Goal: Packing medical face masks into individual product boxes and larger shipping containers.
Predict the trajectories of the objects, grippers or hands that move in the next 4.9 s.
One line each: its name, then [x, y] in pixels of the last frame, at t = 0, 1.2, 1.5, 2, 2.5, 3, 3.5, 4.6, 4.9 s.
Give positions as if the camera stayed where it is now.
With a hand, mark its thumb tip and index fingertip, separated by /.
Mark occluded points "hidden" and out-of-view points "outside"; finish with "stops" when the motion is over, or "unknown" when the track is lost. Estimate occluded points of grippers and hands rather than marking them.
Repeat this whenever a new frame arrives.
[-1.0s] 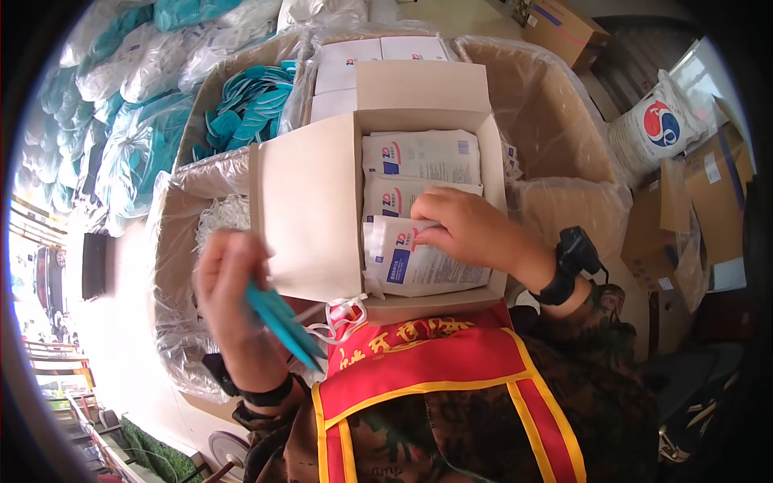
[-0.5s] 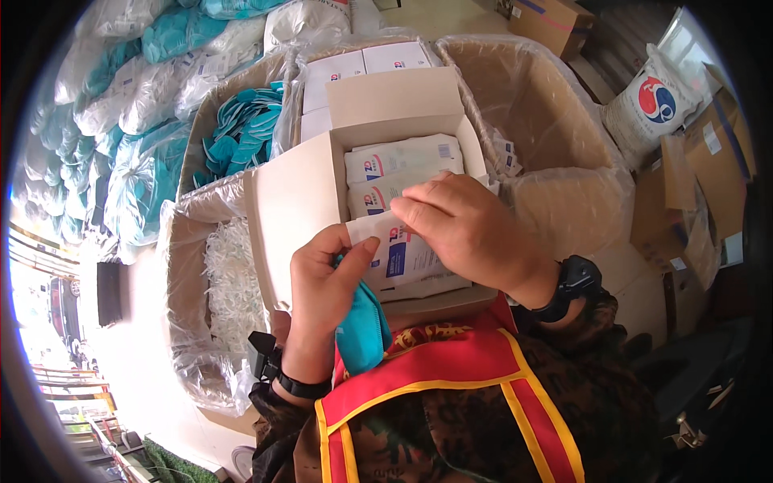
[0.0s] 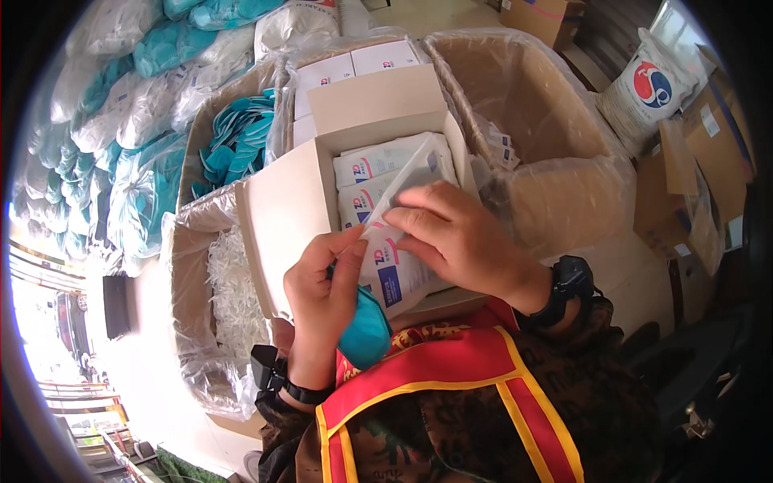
bunch of teal face masks: [364, 328] [378, 325] [365, 301] [360, 334] [380, 333] [343, 298] [341, 353] [348, 366] [335, 362]
white printed mask pouch: [405, 248] [389, 276] [423, 263] [401, 285] [406, 270] [376, 288] [413, 288] [408, 318] [394, 301]
left hand: [356, 245]/[352, 231] [380, 244]/[378, 250] [345, 213]/[346, 226] [383, 263]/[381, 256] [392, 249]/[389, 248] [324, 215]/[318, 228] [365, 290]/[379, 266] [391, 317]/[388, 292] [378, 301]/[373, 265]
right hand: [406, 246]/[398, 223] [390, 264]/[396, 264] [414, 339]/[418, 336] [408, 250]/[407, 232] [402, 262]/[416, 257] [438, 300]/[441, 303] [402, 255]/[402, 244] [369, 308]/[358, 289] [425, 260]/[422, 236]

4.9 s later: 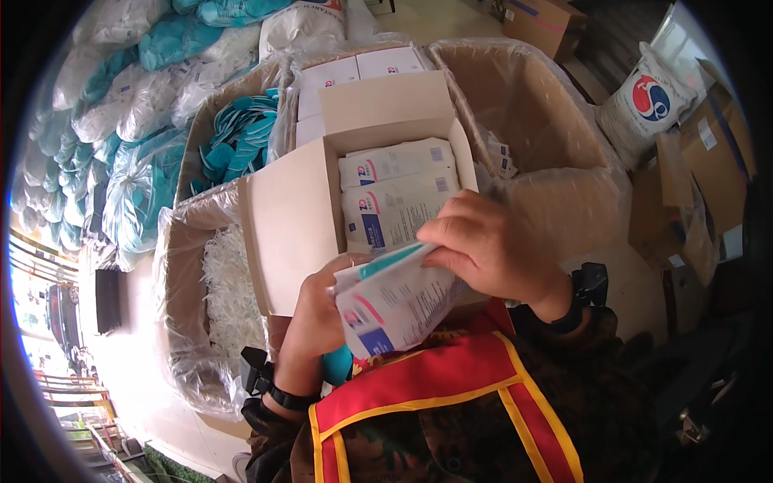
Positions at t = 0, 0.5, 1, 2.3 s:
bunch of teal face masks: [337, 363] [305, 326] [351, 311] [338, 306]
white printed mask pouch: [399, 302] [523, 165] hidden hidden
single teal face mask: [389, 261] [309, 226] [362, 201] [332, 286]
left hand: [381, 303]/[377, 266] [271, 246]/[267, 244] [337, 225]/[318, 222] [269, 212]/[308, 240]
right hand: [431, 262]/[429, 237] [567, 158]/[571, 159] [487, 165]/[487, 145] [368, 324]/[368, 308]

